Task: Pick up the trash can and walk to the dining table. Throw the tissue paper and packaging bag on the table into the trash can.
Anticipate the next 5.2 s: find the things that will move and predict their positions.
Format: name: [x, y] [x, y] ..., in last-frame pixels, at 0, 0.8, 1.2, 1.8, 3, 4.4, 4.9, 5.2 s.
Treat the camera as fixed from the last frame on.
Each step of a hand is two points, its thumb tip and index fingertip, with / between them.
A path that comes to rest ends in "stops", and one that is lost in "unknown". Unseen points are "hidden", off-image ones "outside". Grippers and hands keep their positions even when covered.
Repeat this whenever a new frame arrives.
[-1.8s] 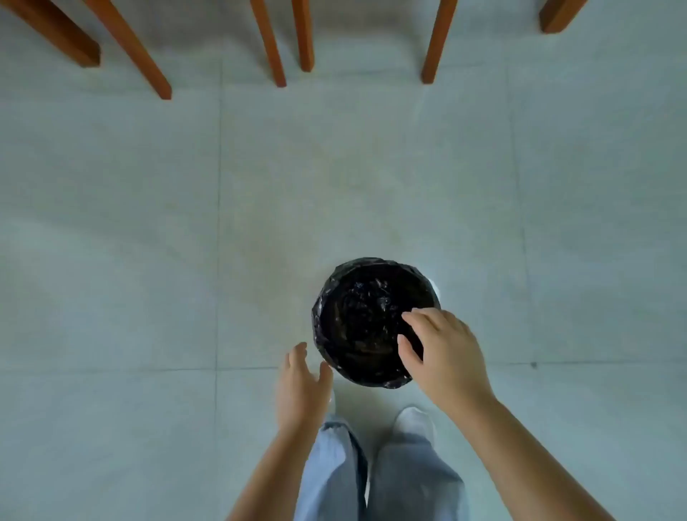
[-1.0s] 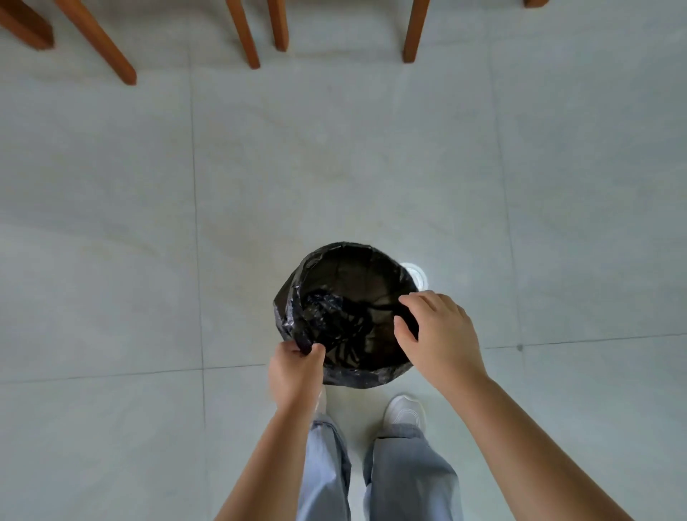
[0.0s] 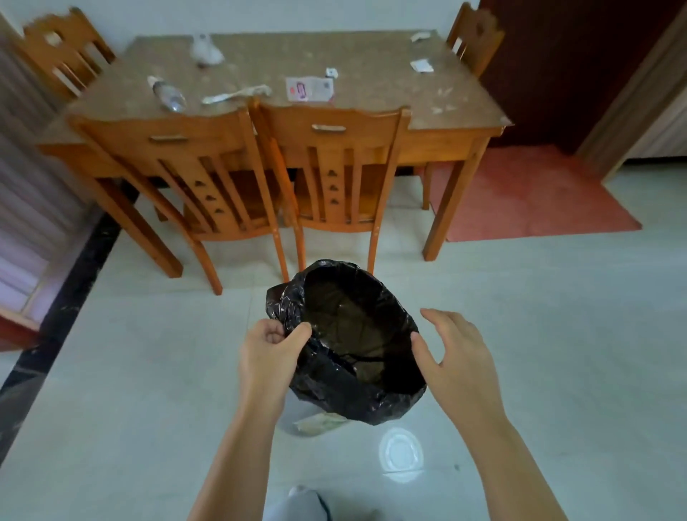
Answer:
trash can with black liner: [346, 344] [384, 257] [557, 197] [637, 108] outside outside outside outside
left hand: [307, 323]/[286, 336] [360, 241]/[330, 248] [538, 178]/[514, 177] [621, 92]/[595, 96] outside outside outside outside
right hand: [415, 334]/[419, 312] [480, 283]/[492, 262] [646, 218]/[653, 204] outside outside [441, 3]/[434, 4] [425, 32]/[419, 34] [424, 34]/[425, 34]

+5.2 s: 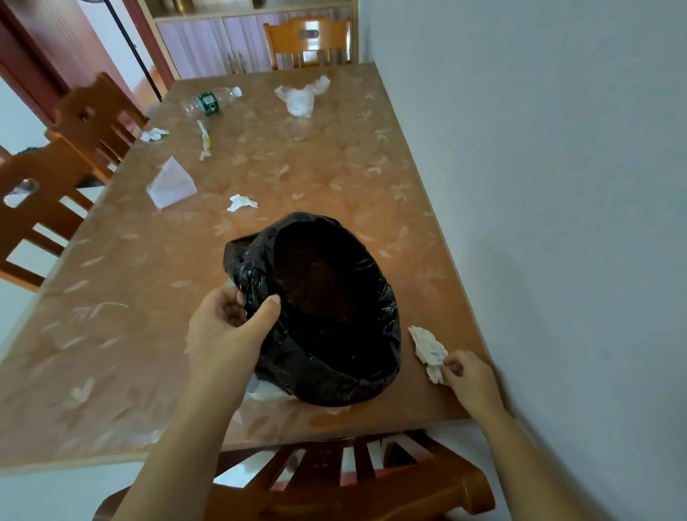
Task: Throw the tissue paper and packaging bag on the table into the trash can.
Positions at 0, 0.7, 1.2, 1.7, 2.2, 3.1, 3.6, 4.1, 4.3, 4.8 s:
trash can with black liner: [316, 309] [309, 313] [209, 315] [70, 343] [14, 376] [47, 383] [103, 363] outside outside outside
long crumpled white tissue: [429, 352] [398, 256] [239, 355] [111, 379] [51, 409] [87, 415] [138, 397] outside outside hidden
folded white tissue: [253, 333] [253, 333] [253, 333] [253, 333] [242, 334] [273, 342] [224, 288] outside outside outside
left hand: [273, 292]/[251, 311] [261, 296]/[236, 313] [155, 308]/[122, 343] [1, 351]/outside outside outside [48, 368]/[24, 400] outside outside outside
right hand: [442, 368]/[442, 367] [421, 275]/[420, 272] [326, 271]/[317, 260] [286, 315]/[279, 309] [253, 342]/[252, 330] [285, 352]/[284, 350] [243, 303]/[233, 303] outside outside outside

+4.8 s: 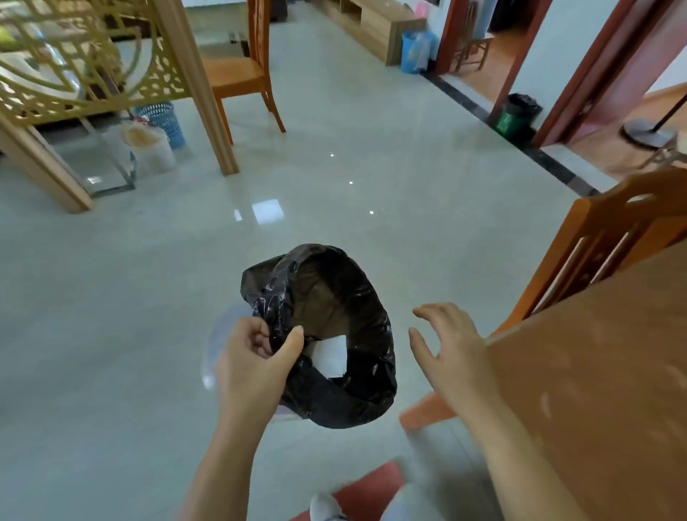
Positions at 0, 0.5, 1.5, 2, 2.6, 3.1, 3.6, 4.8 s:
trash can with black liner: [317, 336] [390, 196] [680, 37] outside outside outside outside outside
long crumpled white tissue: hidden hidden [648, 62] outside outside hidden hidden hidden
folded white tissue: [330, 356] [398, 205] [679, 32] outside outside outside outside outside
left hand: [297, 330]/[271, 339] [373, 181]/[354, 184] [663, 25]/[641, 30] outside outside outside outside outside
right hand: [413, 330]/[413, 313] [458, 212]/[460, 206] unknown

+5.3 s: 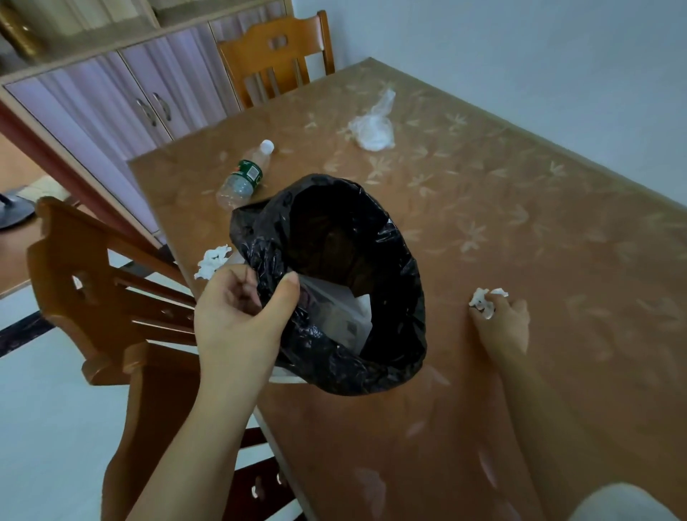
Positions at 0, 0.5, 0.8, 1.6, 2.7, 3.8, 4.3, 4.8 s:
trash can with black liner: [331, 285] [325, 304] [325, 351] [161, 412] outside outside [34, 66] [90, 89]
folded white tissue: [365, 307] [362, 328] [365, 375] [231, 437] hidden hidden hidden hidden
clear packaging bag with pink label: [336, 314] [328, 331] [331, 374] [206, 420] outside outside [57, 97] [103, 118]
small crumpled white tissue: [486, 301] [469, 333] [466, 381] [193, 440] outside outside [41, 84] [92, 103]
left hand: [288, 273]/[263, 294] [274, 292]/[248, 313] [274, 337]/[241, 368] [67, 413]/[33, 464] outside outside [17, 53]/[13, 62] [85, 80]/[65, 78]
right hand: [473, 309]/[486, 297] [475, 341]/[472, 336] [470, 390]/[469, 394] [277, 391]/[288, 358] outside [72, 168]/[88, 159] [177, 208]/[192, 202] [210, 254]/[221, 255]

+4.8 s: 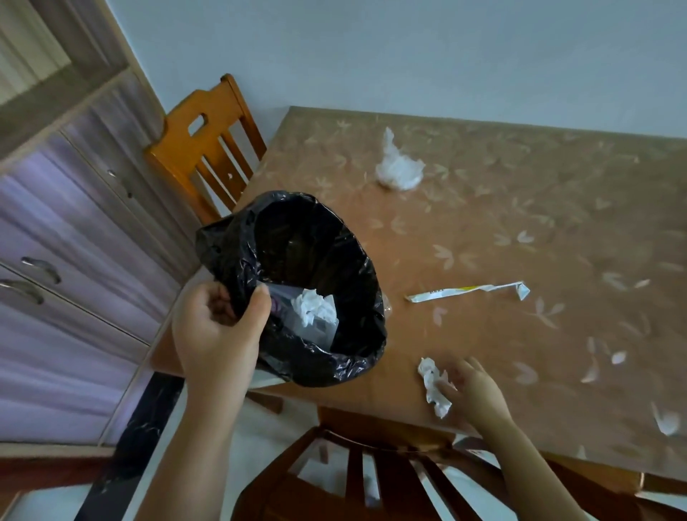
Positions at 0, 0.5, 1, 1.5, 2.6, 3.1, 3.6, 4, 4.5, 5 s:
trash can with black liner: [296, 289] [292, 309] [308, 303] [322, 291] [328, 245] [328, 271] [337, 295] [340, 309] [262, 319] outside
folded white tissue: hidden hidden hidden hidden [358, 255] [363, 285] hidden hidden hidden hidden
clear packaging bag with pink label: [303, 318] [297, 338] [311, 331] [333, 315] [332, 264] [331, 295] [336, 321] [348, 338] [277, 350] outside
small crumpled white tissue: [313, 307] [310, 327] [324, 320] hidden hidden hidden hidden hidden hidden hidden
crumpled white tissue: [434, 387] [427, 390] [432, 287] [335, 317] [339, 285] [341, 315] hidden hidden hidden hidden
long white and yellow wrapper: [468, 290] [468, 290] [468, 290] [468, 290] [472, 297] [438, 284] [390, 259] [345, 284] [281, 304] outside
left hand: [262, 284]/[251, 300] [247, 298]/[236, 316] [261, 283]/[256, 300] [298, 277]/[280, 286] [297, 241]/[281, 250] [285, 267]/[272, 272] [278, 279]/[271, 293] [279, 292]/[265, 310] [185, 314]/[178, 336] outside
right hand: [438, 381]/[444, 372] [430, 381]/[431, 386] [437, 276]/[445, 288] [408, 269]/[408, 257] [454, 301]/[454, 303] [452, 289]/[455, 294] [404, 249]/[400, 249] [338, 286]/[338, 289] [300, 266]/[288, 261] [103, 350]/[95, 356]

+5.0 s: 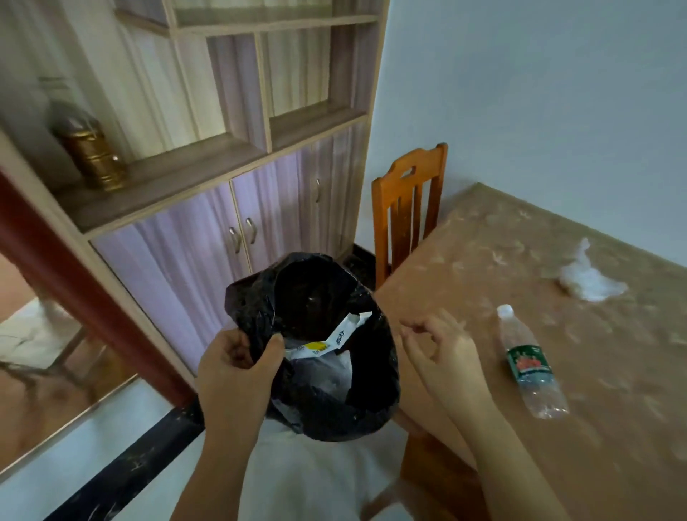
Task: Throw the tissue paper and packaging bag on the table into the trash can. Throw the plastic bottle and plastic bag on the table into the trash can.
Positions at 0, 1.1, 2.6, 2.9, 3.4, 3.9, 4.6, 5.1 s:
trash can with black liner: [316, 347] [404, 228] [449, 231] [453, 215] [442, 202] [433, 164] [471, 158] [540, 158]
clear packaging bag with pink label: [321, 374] [398, 242] [442, 245] [445, 235] [436, 219] [423, 175] [460, 169] [529, 168]
long white and yellow wrapper: [327, 342] [416, 163] [460, 175] [464, 150] [462, 124] [442, 97] [484, 104] [567, 106]
plastic bottle with green label: [530, 363] [520, 340] [519, 274] [472, 254] [447, 223] [438, 172] [474, 170] [540, 170]
left hand: [280, 332]/[263, 347] [383, 211]/[371, 215] [435, 205]/[424, 208] [441, 188]/[432, 195] [427, 174]/[416, 188] [423, 151]/[417, 151] [466, 144]/[461, 144] [536, 144]/[531, 145]
right hand: [404, 330]/[400, 331] [485, 313]/[492, 306] [507, 295]/[535, 289] [494, 266]/[515, 251] [474, 215]/[491, 213] [482, 231]/[492, 230] [504, 231]/[512, 231] [577, 253]/[590, 256]

